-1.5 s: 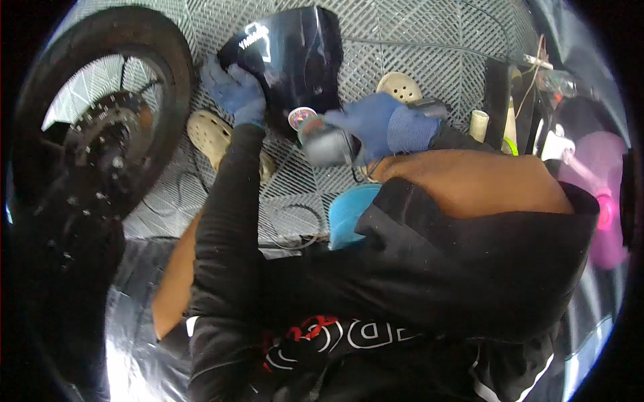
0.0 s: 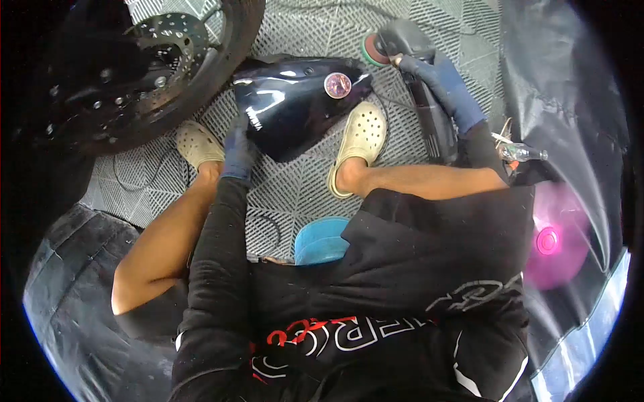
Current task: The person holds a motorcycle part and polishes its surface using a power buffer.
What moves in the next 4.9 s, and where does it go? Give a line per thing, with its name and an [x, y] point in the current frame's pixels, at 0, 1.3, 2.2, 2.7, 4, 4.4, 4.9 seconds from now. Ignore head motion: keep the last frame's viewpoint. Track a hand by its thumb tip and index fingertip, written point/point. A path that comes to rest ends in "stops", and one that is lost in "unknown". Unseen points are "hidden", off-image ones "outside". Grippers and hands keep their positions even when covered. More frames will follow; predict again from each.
glossy black motorcycle fairing panel: [292, 103] [286, 150] [287, 147] [289, 146] [291, 153] stops
black power buffer with green pad: [418, 70] [360, 114] [372, 113] [369, 109] [378, 112] [372, 117] [362, 107]
left hand: [245, 113]/[251, 114] [232, 141]/[233, 147] [230, 134]/[234, 138] [233, 135]/[237, 141] [234, 151]/[238, 152] stops
right hand: [400, 58]/[402, 52] [351, 125]/[356, 110] [361, 124]/[369, 108] [356, 120]/[365, 106] [371, 126]/[373, 110] [362, 137]/[364, 112] [353, 126]/[356, 105]

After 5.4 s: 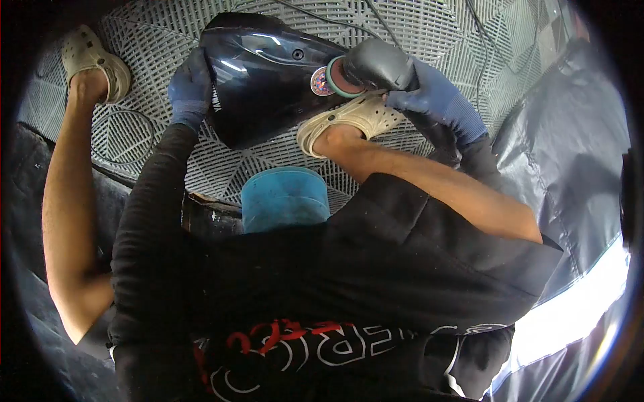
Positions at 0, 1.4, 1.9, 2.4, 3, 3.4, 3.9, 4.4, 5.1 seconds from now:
black power buffer with green pad: [401, 76] [399, 69] [395, 66] [394, 66] [388, 61] [389, 57] [392, 44] [370, 35] [414, 63]
left hand: [197, 49]/[200, 53] [199, 54]/[199, 49] [200, 50]/[201, 51] [201, 52]/[201, 56] [202, 51]/[200, 56] [205, 57]/[200, 53] [202, 61]/[199, 47] [201, 50]/[204, 53] [201, 54]/[197, 60]
right hand: [384, 97]/[391, 61] [383, 87]/[393, 57] [378, 85]/[385, 62] [377, 87]/[382, 64] [370, 79]/[377, 57] [371, 70]/[375, 55] [370, 58]/[374, 50] [349, 44]/[356, 30] [401, 75]/[402, 59]

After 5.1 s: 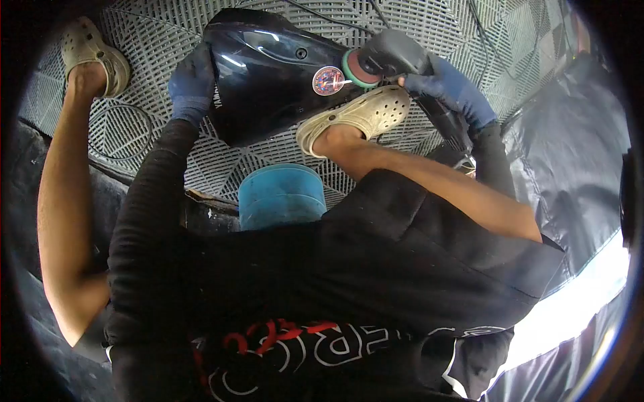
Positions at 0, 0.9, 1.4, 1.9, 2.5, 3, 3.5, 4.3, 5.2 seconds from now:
black power buffer with green pad: [417, 67] [346, 20] [403, 57] [396, 70] [343, 60] [369, 64] [367, 67] [344, 52] [408, 61]
right hand: [404, 78]/[405, 62] [335, 40]/[338, 37] [388, 73]/[387, 52] [381, 92]/[391, 55] [340, 86]/[345, 41] [353, 91]/[357, 53] [357, 90]/[360, 51] [324, 81]/[336, 46] [393, 78]/[397, 51]

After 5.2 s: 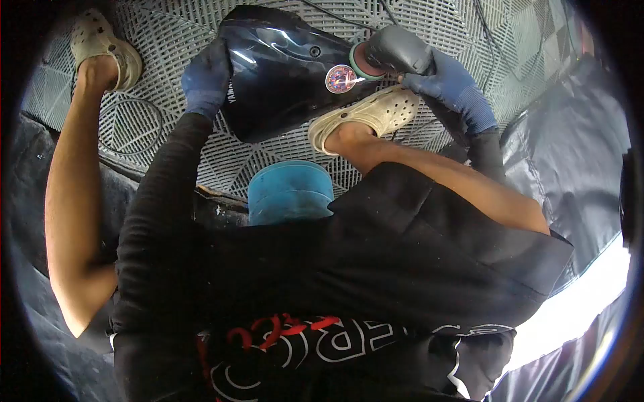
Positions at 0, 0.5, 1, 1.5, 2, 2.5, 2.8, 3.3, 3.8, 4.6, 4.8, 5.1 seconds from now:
glossy black motorcycle fairing panel: [286, 73] [286, 74] [285, 74] [284, 75] [285, 74] [284, 76] [285, 73] [284, 74] [285, 72] [283, 75] [286, 75] [252, 79]
black power buffer with green pad: [419, 61] [324, 37] [399, 56] [356, 48] [385, 56] [332, 35] [406, 65] [302, 37] [422, 73] [376, 75] [421, 82] [421, 91]
left hand: [221, 41]/[216, 46] [217, 51]/[212, 42] [222, 42]/[218, 49] [214, 43]/[212, 40] [215, 42]/[215, 44] [219, 44]/[215, 46] [221, 41]/[213, 46] [223, 44]/[215, 39] [219, 41]/[214, 49] [217, 40]/[215, 49] [219, 39]/[216, 43] [172, 82]/[174, 89]
right hand: [404, 78]/[408, 52] [326, 58]/[338, 22] [381, 76]/[397, 45] [351, 69]/[362, 38] [367, 77]/[386, 39] [314, 66]/[337, 19] [384, 82]/[409, 49] [296, 45]/[306, 25] [401, 89]/[419, 66] [366, 99]/[374, 58] [401, 97]/[418, 76] [402, 101]/[415, 82]

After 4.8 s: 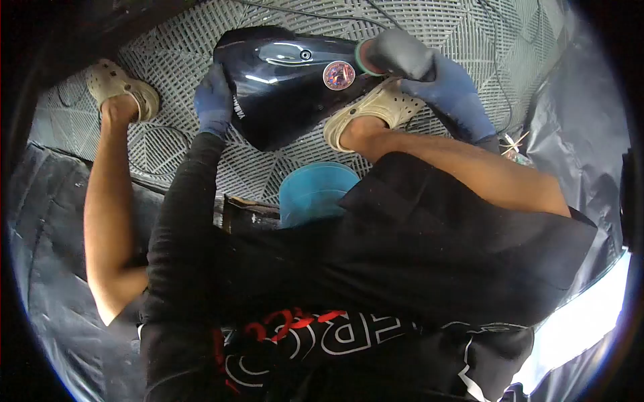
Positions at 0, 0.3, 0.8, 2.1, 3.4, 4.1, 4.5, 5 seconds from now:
glossy black motorcycle fairing panel: [291, 83] [264, 92] [268, 96] stops
black power buffer with green pad: [419, 62] [420, 71] [373, 67] [370, 62] [369, 58] [346, 39] [363, 37] [373, 54]
left hand: [219, 64]/[220, 67] [189, 108]/[194, 112] [250, 77]/[234, 51] [281, 77]/[266, 51] stops
right hand: [399, 82]/[416, 57] [400, 86]/[414, 64] [353, 91]/[372, 60] [350, 92]/[369, 55] [352, 89]/[367, 51] [334, 70]/[347, 26] [349, 68]/[364, 31] [356, 86]/[371, 48]

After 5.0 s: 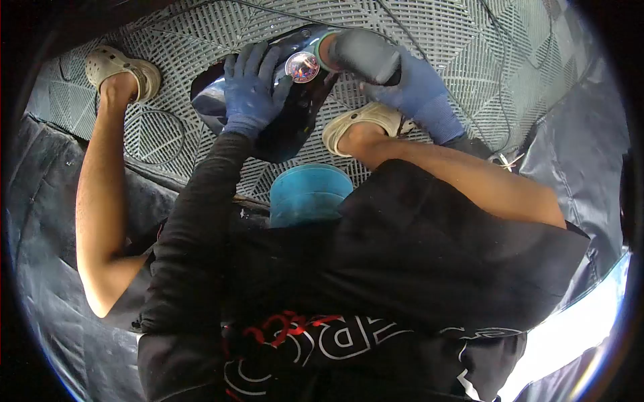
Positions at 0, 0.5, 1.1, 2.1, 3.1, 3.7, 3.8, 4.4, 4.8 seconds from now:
black power buffer with green pad: [384, 63] [384, 85] [381, 72] [357, 48] [368, 52] [346, 47] [343, 44] [383, 63] [384, 74]
right hand: [364, 93]/[383, 57] [371, 104]/[383, 65] [359, 95]/[380, 62] [346, 72]/[366, 35] [355, 73]/[376, 39] [344, 56]/[354, 44] [340, 56]/[354, 44] [368, 84]/[387, 48] [362, 101]/[383, 69]

